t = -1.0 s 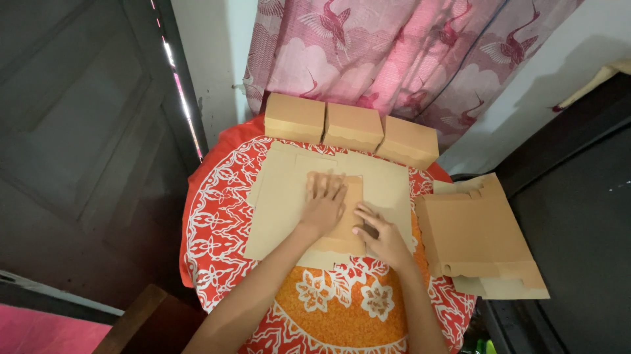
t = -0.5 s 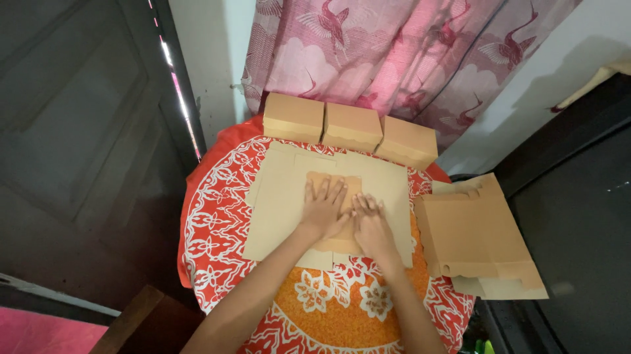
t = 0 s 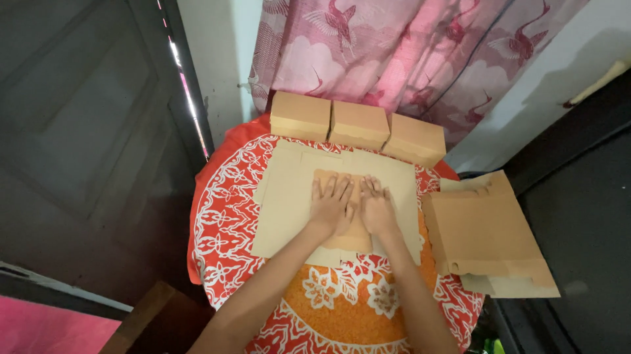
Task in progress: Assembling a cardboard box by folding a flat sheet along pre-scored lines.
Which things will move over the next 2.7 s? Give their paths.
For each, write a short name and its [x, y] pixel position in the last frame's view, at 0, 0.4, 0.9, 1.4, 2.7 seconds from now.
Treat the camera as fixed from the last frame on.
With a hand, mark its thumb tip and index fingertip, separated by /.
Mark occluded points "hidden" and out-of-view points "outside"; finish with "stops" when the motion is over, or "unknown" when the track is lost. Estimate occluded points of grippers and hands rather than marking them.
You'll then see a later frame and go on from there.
folded brown cardboard box blank: [342, 210] [341, 211] [341, 213] [341, 211] [392, 210]
left hand: [351, 204]/[351, 185] [352, 203]/[352, 185] [351, 204]/[350, 186] [349, 202]/[348, 185] [310, 169]/[317, 167]
right hand: [357, 200]/[364, 181] [366, 240]/[362, 223] [364, 267]/[362, 244] [349, 217]/[364, 200] [392, 197]/[392, 195]

